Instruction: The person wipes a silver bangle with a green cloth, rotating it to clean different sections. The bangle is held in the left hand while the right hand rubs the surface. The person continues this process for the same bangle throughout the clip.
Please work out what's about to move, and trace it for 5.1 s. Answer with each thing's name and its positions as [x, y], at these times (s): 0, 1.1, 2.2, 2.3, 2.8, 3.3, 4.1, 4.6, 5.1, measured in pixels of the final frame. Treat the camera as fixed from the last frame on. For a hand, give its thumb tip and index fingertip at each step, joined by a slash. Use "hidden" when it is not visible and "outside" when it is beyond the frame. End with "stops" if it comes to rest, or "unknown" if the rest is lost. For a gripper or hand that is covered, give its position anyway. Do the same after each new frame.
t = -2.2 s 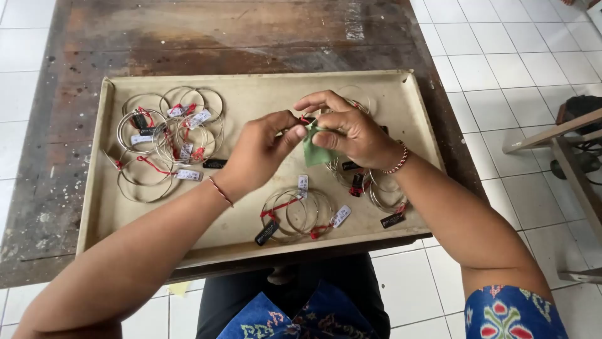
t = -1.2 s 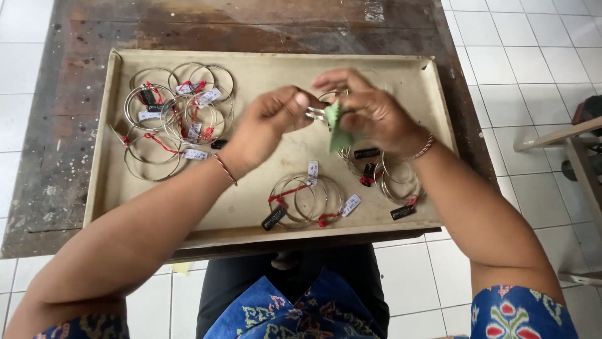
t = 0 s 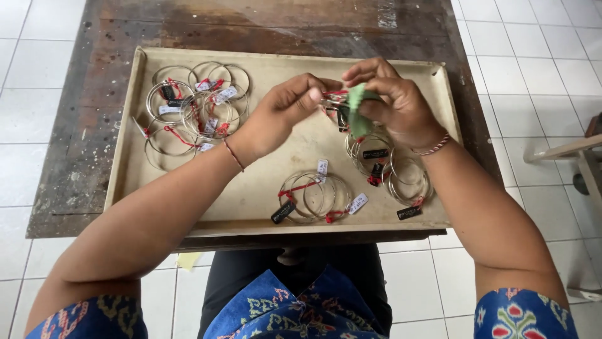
green polishing cloth: [358, 110] [427, 60] [426, 54] [427, 54] [446, 58] [394, 55] [357, 123] [355, 122] [350, 123]
tagged silver bangle bunch: [338, 101] [236, 102] stops
tagged silver bangle bunch: [409, 182] [409, 182] [416, 178] [422, 172] [407, 120] [319, 133] [340, 143] [329, 140] [325, 136]
left hand: [321, 92]/[333, 101] [247, 129]/[251, 118] [402, 172]/[401, 169] [405, 158]/[409, 157] [394, 73]/[402, 70] [326, 59]/[325, 67] [333, 75]/[319, 108] [335, 84]/[323, 113] [325, 82]/[322, 115]
right hand: [358, 108]/[352, 103] [437, 40]/[424, 37] [431, 31]/[434, 28] [433, 33]/[428, 35] [453, 35]/[441, 40] [408, 39]/[388, 39] [363, 111]/[340, 109] [362, 117]/[339, 110] [357, 115]/[336, 101]

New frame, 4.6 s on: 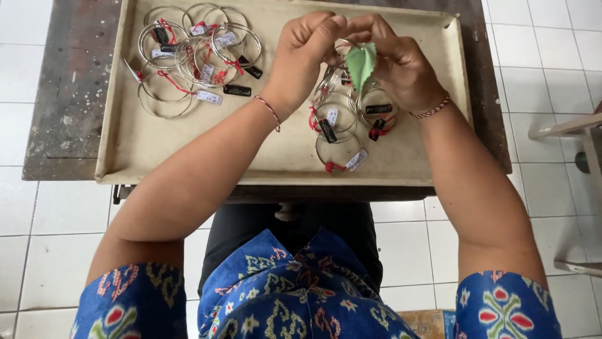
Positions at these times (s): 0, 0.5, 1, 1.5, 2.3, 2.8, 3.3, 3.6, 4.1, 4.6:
green polishing cloth: [360, 65] [355, 64] [360, 78] [359, 81] [403, 60] [399, 60] [390, 62] [397, 56] [409, 49] [396, 59]
tagged silver bangle bunch: [332, 75] [328, 67] [338, 76] [344, 76] [362, 61] [367, 62] [366, 68] [367, 73] [377, 63] [367, 75]
left hand: [341, 19]/[327, 55] [330, 12]/[325, 55] [344, 14]/[363, 50] [355, 25]/[345, 60] [344, 20]/[339, 56] [355, 35]/[361, 66] [371, 63]/[356, 74] [365, 44]/[359, 61] [364, 39]/[357, 61] [362, 38]/[360, 60]
right hand: [368, 58]/[344, 52] [363, 54]/[341, 39] [368, 70]/[344, 55] [368, 69]/[343, 62] [408, 40]/[389, 41] [409, 29]/[379, 21] [395, 47]/[380, 55] [401, 41]/[387, 52] [411, 37]/[407, 32] [403, 44]/[375, 35]

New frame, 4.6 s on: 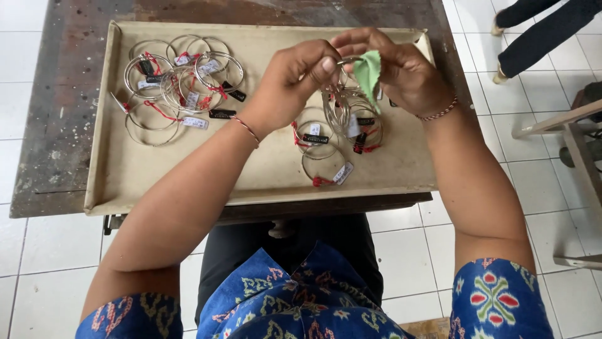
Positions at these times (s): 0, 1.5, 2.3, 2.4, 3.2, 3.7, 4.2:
green polishing cloth: [368, 77] [358, 89] [354, 91] [359, 87] [353, 93] stops
left hand: [334, 61]/[335, 80] [340, 79]/[337, 97] [343, 81]/[339, 97] [345, 79]/[347, 96] [339, 83]/[341, 92] [339, 85]/[339, 95] [337, 90]/[343, 90]
right hand: [372, 63]/[346, 57] [360, 80]/[342, 90] [356, 79]/[341, 91] [361, 73]/[342, 76] [355, 81]/[342, 87] [351, 84]/[334, 88] [352, 81]/[340, 93]

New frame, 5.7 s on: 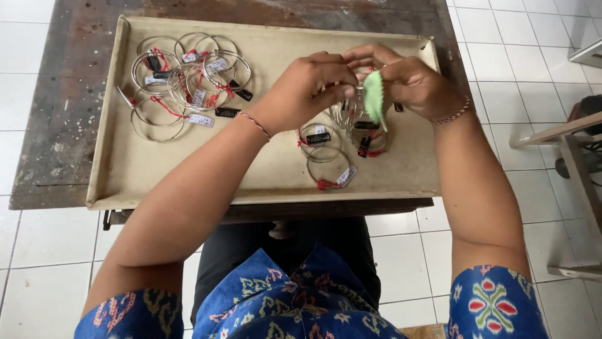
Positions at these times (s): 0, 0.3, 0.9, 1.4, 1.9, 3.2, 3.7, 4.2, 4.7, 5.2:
green polishing cloth: [374, 98] [367, 101] [382, 87] [386, 85] [390, 79] [378, 90] [364, 97] [360, 105] [366, 97] [387, 86]
left hand: [354, 91]/[355, 91] [357, 99]/[354, 106] [350, 82]/[356, 81] [351, 78]/[357, 86] [350, 74]/[350, 79] [348, 85]/[351, 89] [350, 102]/[351, 104] [350, 103]/[348, 107] [341, 96]/[351, 102] [351, 84]/[351, 88]
right hand: [379, 87]/[362, 97] [367, 91]/[350, 102] [382, 72]/[363, 76] [383, 78]/[370, 72] [389, 71]/[384, 59] [377, 82]/[360, 78] [362, 94]/[353, 101] [359, 102]/[354, 110] [363, 90]/[349, 92] [384, 78]/[375, 78]

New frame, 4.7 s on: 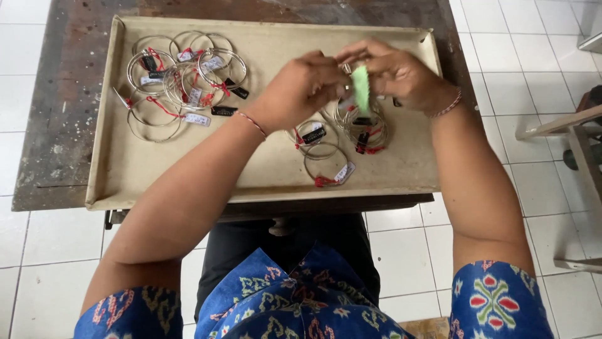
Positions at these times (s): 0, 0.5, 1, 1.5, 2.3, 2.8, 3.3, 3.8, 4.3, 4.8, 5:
green polishing cloth: [361, 89] [382, 78] [361, 92] [361, 92] [362, 85] [358, 90] [363, 87] [367, 81] [389, 73] [370, 82] [355, 101]
tagged silver bangle bunch: [344, 102] [347, 95] [347, 103] [342, 104] [340, 100] [340, 100] [338, 96] [338, 92] [348, 84] [342, 89] [340, 101]
left hand: [336, 90]/[347, 95] [346, 77]/[345, 81] [345, 93]/[350, 91] [346, 82]/[347, 89] [349, 81]/[347, 83] [343, 83]/[345, 86] [342, 75]/[343, 85] [338, 67]/[341, 79] [340, 69]/[342, 73] [336, 71]/[337, 80] [340, 91]/[343, 92]
right hand: [358, 83]/[344, 85] [378, 70]/[369, 70] [359, 85]/[345, 90] [359, 83]/[349, 88] [355, 79]/[347, 87] [356, 86]/[344, 93] [361, 80]/[348, 83] [369, 73]/[350, 73] [386, 57]/[375, 54] [369, 74]/[348, 71] [350, 93]/[342, 100]

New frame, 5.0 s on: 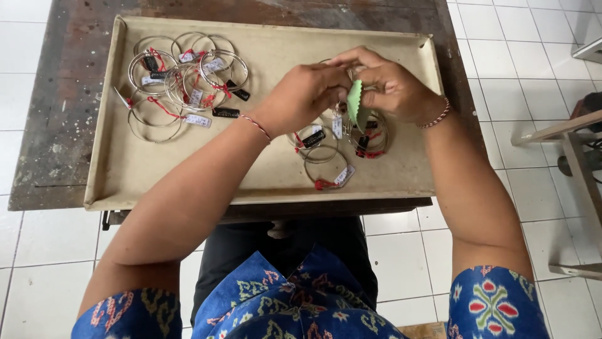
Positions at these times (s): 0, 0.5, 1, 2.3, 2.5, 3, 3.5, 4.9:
green polishing cloth: [357, 104] [367, 92] [360, 95] [374, 83] [379, 86] [363, 87] [376, 83] [353, 83]
tagged silver bangle bunch: [341, 104] [343, 99] [343, 103] [345, 98] [349, 95] [341, 101] [348, 101] [324, 71]
left hand: [342, 94]/[345, 95] [351, 83]/[349, 87] [345, 84]/[349, 90] [343, 75]/[349, 74] [335, 69]/[339, 76] [338, 81]/[348, 81] [339, 75]/[345, 82] [318, 43]/[319, 17]
right hand: [351, 96]/[344, 102] [363, 88]/[355, 90] [363, 87]/[357, 99] [369, 75]/[358, 76] [382, 77]/[367, 80] [364, 84]/[351, 84] [374, 77]/[365, 84] [353, 88]/[349, 81]

